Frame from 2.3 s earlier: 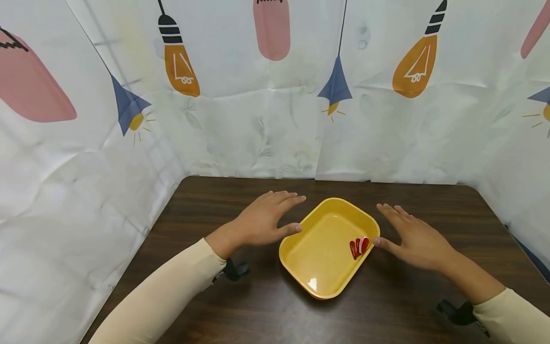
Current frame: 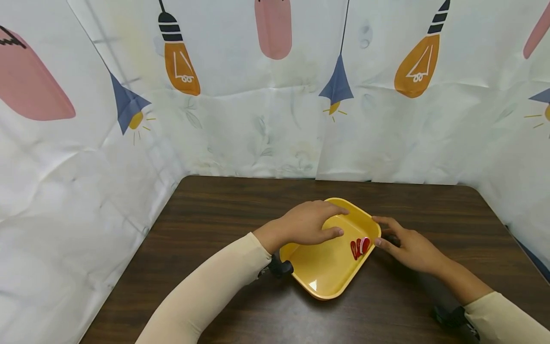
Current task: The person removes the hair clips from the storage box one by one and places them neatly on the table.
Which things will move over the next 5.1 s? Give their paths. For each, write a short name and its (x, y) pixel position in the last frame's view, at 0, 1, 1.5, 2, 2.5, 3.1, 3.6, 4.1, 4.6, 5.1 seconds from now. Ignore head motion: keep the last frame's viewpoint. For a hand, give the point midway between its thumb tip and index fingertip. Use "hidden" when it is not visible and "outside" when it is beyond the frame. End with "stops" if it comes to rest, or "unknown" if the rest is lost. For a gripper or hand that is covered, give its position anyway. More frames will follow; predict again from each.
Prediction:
left hand: (340, 225) (349, 232) (351, 238) (357, 245) (361, 248) (361, 250) (359, 251) (360, 251) (361, 249) (359, 245)

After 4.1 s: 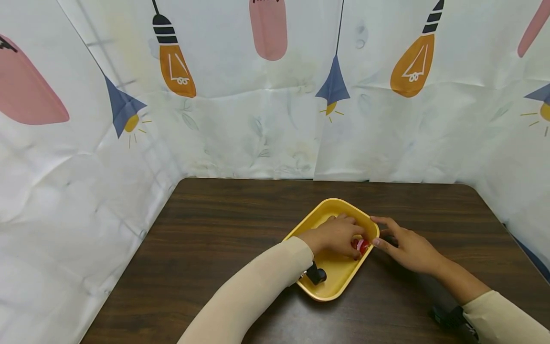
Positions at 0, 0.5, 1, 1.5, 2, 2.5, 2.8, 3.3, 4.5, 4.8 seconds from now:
red hair clip: (363, 246) (363, 244) (362, 239) (358, 233) (352, 227) (347, 222) (339, 217) (326, 213) (292, 210) (285, 211)
left hand: (358, 252) (359, 249) (357, 245) (352, 238) (346, 233) (340, 227) (332, 222) (319, 217) (283, 214) (276, 213)

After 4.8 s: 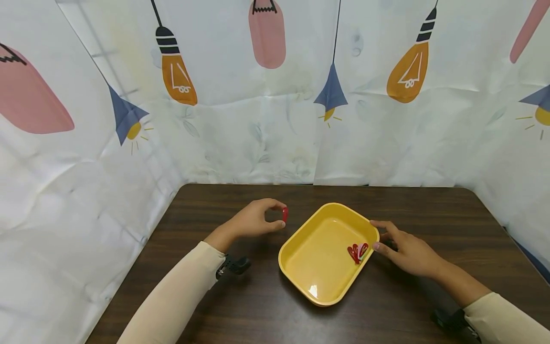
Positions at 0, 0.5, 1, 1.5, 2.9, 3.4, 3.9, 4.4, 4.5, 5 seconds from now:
red hair clip: (285, 215) (275, 216) (270, 221) (265, 224) (260, 231) (261, 235) stops
left hand: (276, 218) (267, 220) (262, 224) (255, 226) (250, 234) (252, 238) (252, 239) (253, 232) (255, 231) (269, 222)

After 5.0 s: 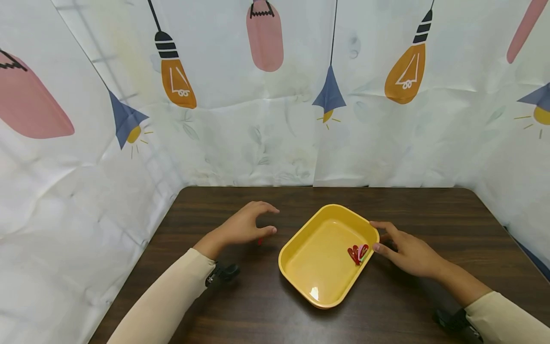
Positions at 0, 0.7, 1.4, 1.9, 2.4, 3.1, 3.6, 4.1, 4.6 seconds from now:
left hand: (268, 223) (291, 219) (314, 221) (329, 225) (339, 230) (348, 240) (352, 248) (357, 255) (359, 256)

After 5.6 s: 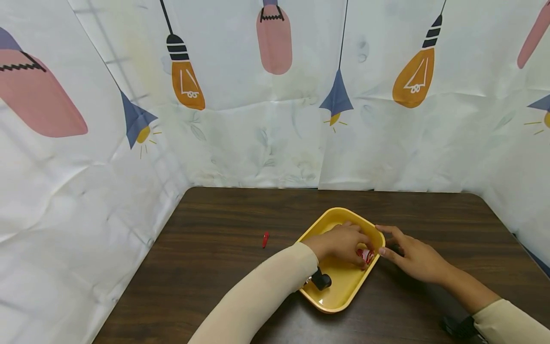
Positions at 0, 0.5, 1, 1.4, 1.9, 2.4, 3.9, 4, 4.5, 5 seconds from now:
red hair clip: (368, 255) (368, 255) (366, 253) (365, 254) (362, 253) (362, 254) (360, 253) (360, 253) (359, 252) (355, 243)
left hand: (363, 263) (364, 264) (362, 262) (362, 259) (358, 262) (355, 261) (355, 262) (355, 262) (354, 261) (351, 249)

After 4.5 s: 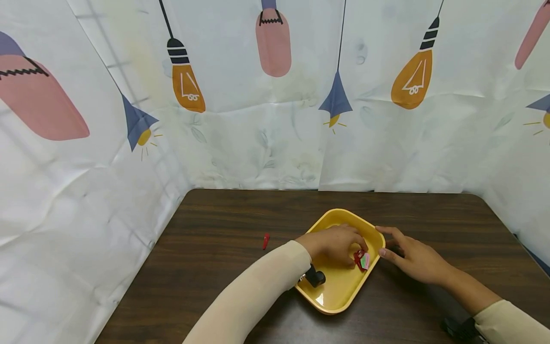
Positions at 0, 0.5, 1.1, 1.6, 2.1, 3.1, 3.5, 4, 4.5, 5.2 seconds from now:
red hair clip: (359, 253) (355, 244) (340, 230) (322, 221) (299, 221) (271, 231) (263, 237) stops
left hand: (354, 262) (351, 250) (335, 235) (318, 224) (295, 223) (263, 232) (256, 238) stops

